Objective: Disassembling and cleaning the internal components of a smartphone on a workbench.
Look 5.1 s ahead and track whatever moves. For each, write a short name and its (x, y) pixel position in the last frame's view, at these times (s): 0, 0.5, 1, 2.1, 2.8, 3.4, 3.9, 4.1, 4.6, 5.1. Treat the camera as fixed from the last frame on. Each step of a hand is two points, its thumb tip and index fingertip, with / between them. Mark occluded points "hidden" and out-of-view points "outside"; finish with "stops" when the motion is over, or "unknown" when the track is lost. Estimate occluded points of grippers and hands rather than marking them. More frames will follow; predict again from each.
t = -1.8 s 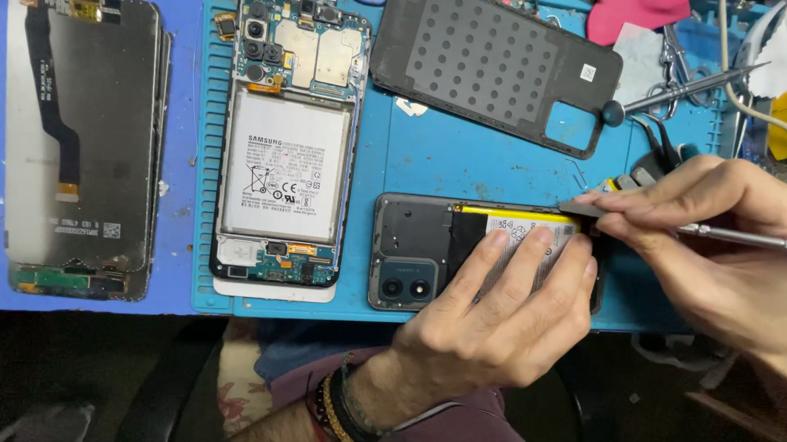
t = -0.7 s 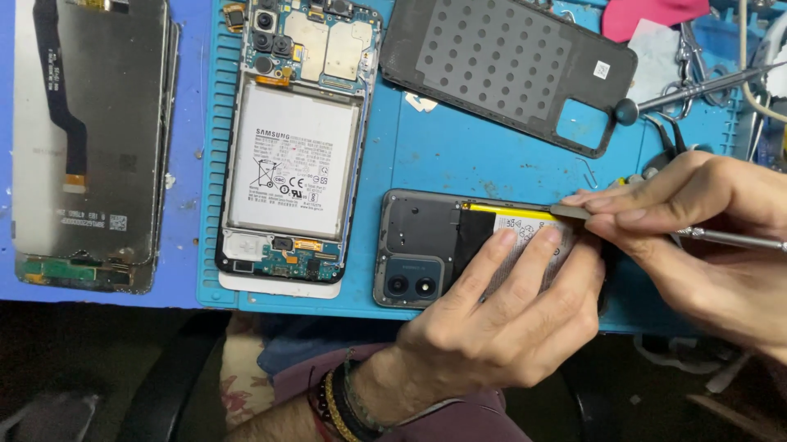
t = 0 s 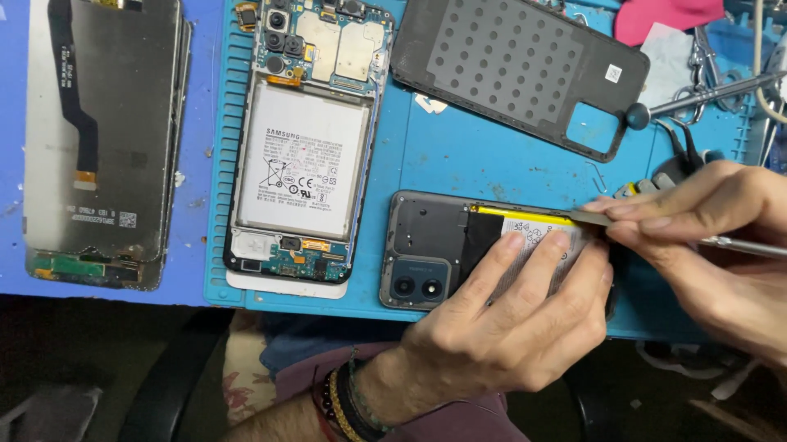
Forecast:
metal scalpel: (696, 237) (695, 233) (698, 232) (683, 230) (692, 231) (701, 238) (686, 257) (677, 250) stops
right hand: (626, 233)/(677, 235) (627, 229)/(672, 230) (626, 226)/(677, 228) (609, 226)/(658, 231) (613, 224)/(663, 231) (620, 229)/(673, 247) (594, 255)/(615, 250) (592, 252)/(607, 247) (602, 247)/(619, 251) (603, 251)/(631, 255)

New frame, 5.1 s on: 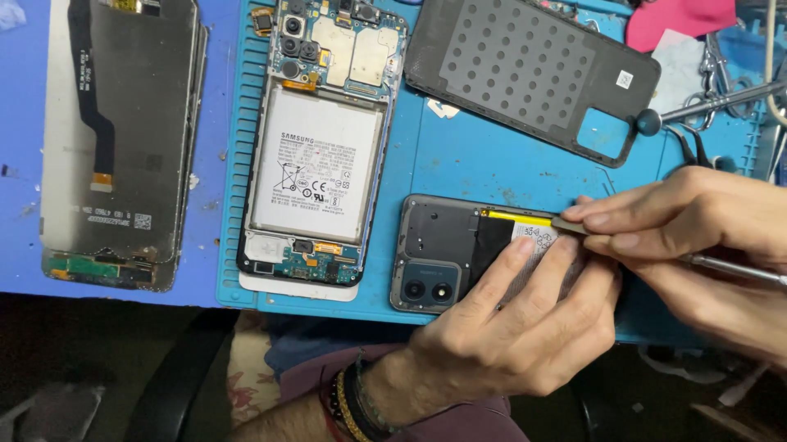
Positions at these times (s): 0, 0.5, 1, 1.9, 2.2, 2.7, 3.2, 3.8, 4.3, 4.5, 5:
metal scalpel: (685, 258) (682, 254) (683, 259) (694, 248) (696, 240) (673, 239) (628, 243) (628, 256) (737, 266) stops
left hand: (599, 292)/(607, 273) (594, 293)/(603, 274) (595, 297)/(607, 274) (594, 291)/(602, 275) (596, 297)/(599, 275) (597, 302)/(597, 283) (589, 310)/(597, 291) (594, 311)/(615, 291) (603, 296)/(639, 278) (598, 294)/(654, 285) (608, 308)/(648, 297)
right hand: (609, 257)/(637, 262) (609, 255)/(634, 258) (609, 263)/(637, 264) (611, 246)/(653, 255) (624, 241)/(660, 246) (589, 245)/(617, 251) (549, 243)/(558, 247) (527, 241)/(519, 233) (724, 367)/(721, 331) outside (770, 191)/outside

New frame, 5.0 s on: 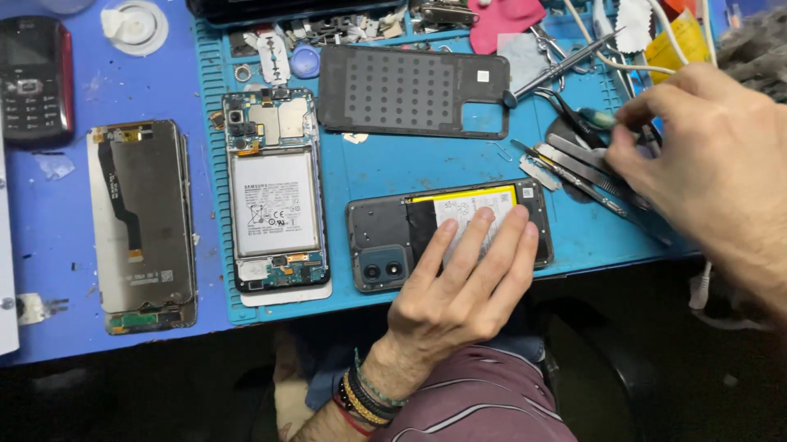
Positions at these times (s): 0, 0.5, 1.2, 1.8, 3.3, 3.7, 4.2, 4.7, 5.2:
white and green toothbrush: (625, 145) (634, 153) (703, 135) (488, 199) (638, 201) (652, 192) (522, 209) (683, 213) (692, 137)
left hand: (514, 245)/(529, 225) (522, 246)/(532, 231) (520, 247)/(528, 232) (521, 265)/(529, 244) (524, 240)/(528, 230) (524, 236)/(529, 229) (517, 257)/(528, 240) (520, 239)/(525, 229) (547, 271)/(515, 181)
right hand: (628, 128)/(635, 118) (641, 130)/(638, 119) (640, 104)/(672, 73) (460, 204)/(459, 192) (598, 202)/(607, 211) (616, 193)/(628, 198) (481, 213)/(490, 211) (636, 214)/(639, 218) (676, 132)/(687, 82)

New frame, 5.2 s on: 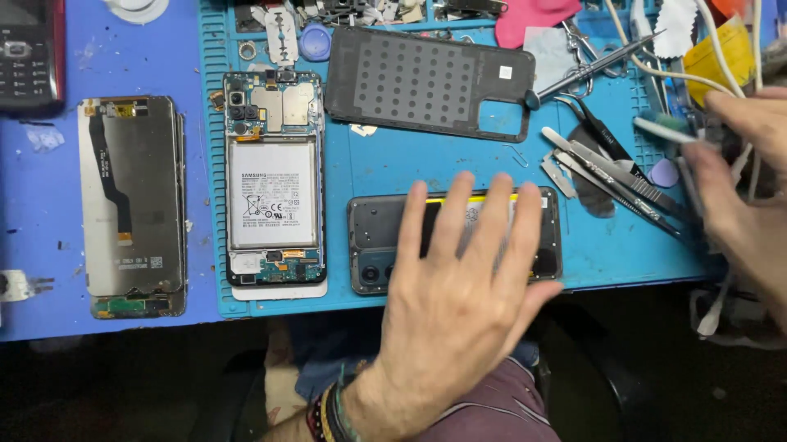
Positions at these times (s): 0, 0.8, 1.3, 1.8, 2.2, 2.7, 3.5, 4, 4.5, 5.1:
dark gray smartphone with yellow-edged battery: (455, 239) (483, 282) (474, 322) (459, 317) stops
metal scalpel: (617, 193) (617, 193) (622, 171) (657, 249) (619, 311) (564, 337) (559, 334) (562, 331) (565, 323) (594, 335)
white and green toothbrush: (719, 150) (709, 193) (655, 200) stops
left hand: (553, 284)/(530, 188) (523, 331)/(609, 244) (522, 362)/(544, 350) (509, 325)/(517, 306) (493, 331)/(505, 321) (494, 330)/(496, 331) (498, 328)/(496, 338) (498, 333)/(503, 331) (500, 328)/(506, 329) (499, 330)/(498, 337)
right hand: (701, 142)/(723, 90) (720, 206)/(729, 176) (646, 196)/(653, 189) (658, 254)/(614, 220) (565, 296)/(600, 282) (522, 300)/(530, 322) (513, 300)/(532, 319) (511, 295)/(527, 312) (510, 300)/(521, 313) (552, 311)/(544, 297)

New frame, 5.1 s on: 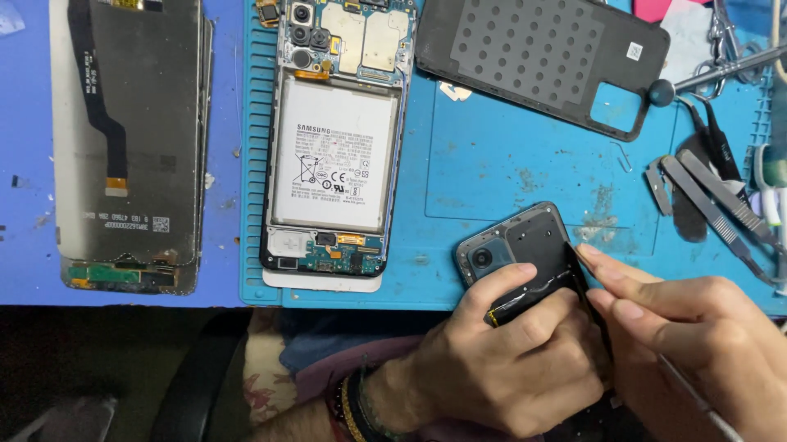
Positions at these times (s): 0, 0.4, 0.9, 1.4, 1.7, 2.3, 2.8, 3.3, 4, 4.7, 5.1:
dark gray smartphone with yellow-edged battery: (544, 324) (542, 326) (542, 329) (541, 332) (541, 334) (570, 353) (573, 340) (575, 343) (571, 344) (576, 348) (568, 342)
metal scalpel: (652, 349) (653, 321) (662, 347) (660, 344) (663, 331) (733, 310) (730, 313) (713, 311) (721, 279) (724, 289) (713, 296)
left hand: (595, 346)/(589, 351) (593, 350)/(590, 354) (590, 345)/(592, 348) (593, 348)/(590, 355) (592, 349)/(591, 355) (619, 348)/(612, 384) (620, 353)/(623, 373) (623, 361)/(615, 384) (617, 344)/(615, 380) (617, 340)/(616, 372) (618, 345)/(615, 371)
right hand: (618, 320)/(605, 301) (601, 273)/(601, 298) (615, 300)/(620, 325) (616, 290)/(609, 316) (601, 294)/(597, 308) (671, 277)/(716, 286) (651, 250)/(661, 277) (641, 256)/(665, 288) (645, 257)/(703, 252) (651, 259)/(709, 264) (639, 247)/(646, 273)

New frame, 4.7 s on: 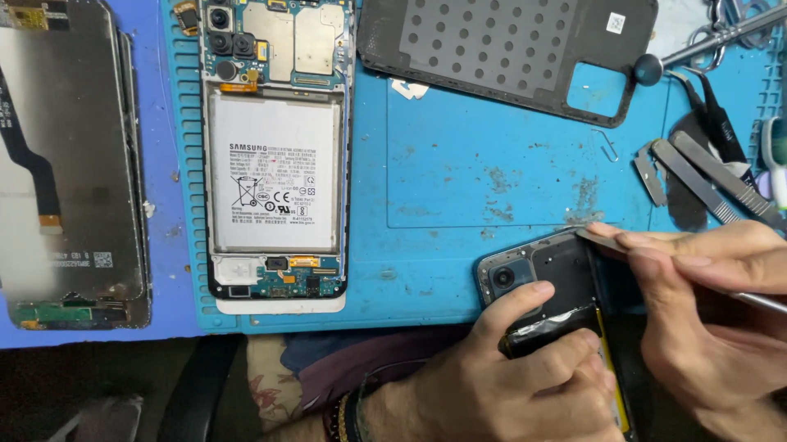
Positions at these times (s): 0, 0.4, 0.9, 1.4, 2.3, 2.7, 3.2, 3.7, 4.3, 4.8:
dark gray smartphone with yellow-edged battery: (559, 359) (551, 353) (550, 350) (551, 356) (505, 347) stops
metal scalpel: (721, 289) (709, 296) (705, 311) (710, 288) (708, 288) (709, 281) (705, 281) (701, 281) (710, 281) (701, 284)
left hand: (604, 349)/(602, 385) (604, 355)/(601, 384) (604, 355)/(592, 389) (604, 346)/(593, 393) (525, 392)/(534, 389) (527, 390)/(527, 390) (528, 394)/(524, 398) (526, 393)/(528, 390) (532, 398)/(526, 402) (528, 394)/(522, 401)
right hand: (641, 256)/(703, 261) (627, 243)/(635, 271) (627, 250)/(637, 281) (630, 251)/(685, 254) (623, 248)/(659, 263) (623, 253)/(661, 262) (627, 254)/(665, 263) (625, 260)/(673, 259) (632, 259)/(692, 253) (617, 259)/(685, 255)

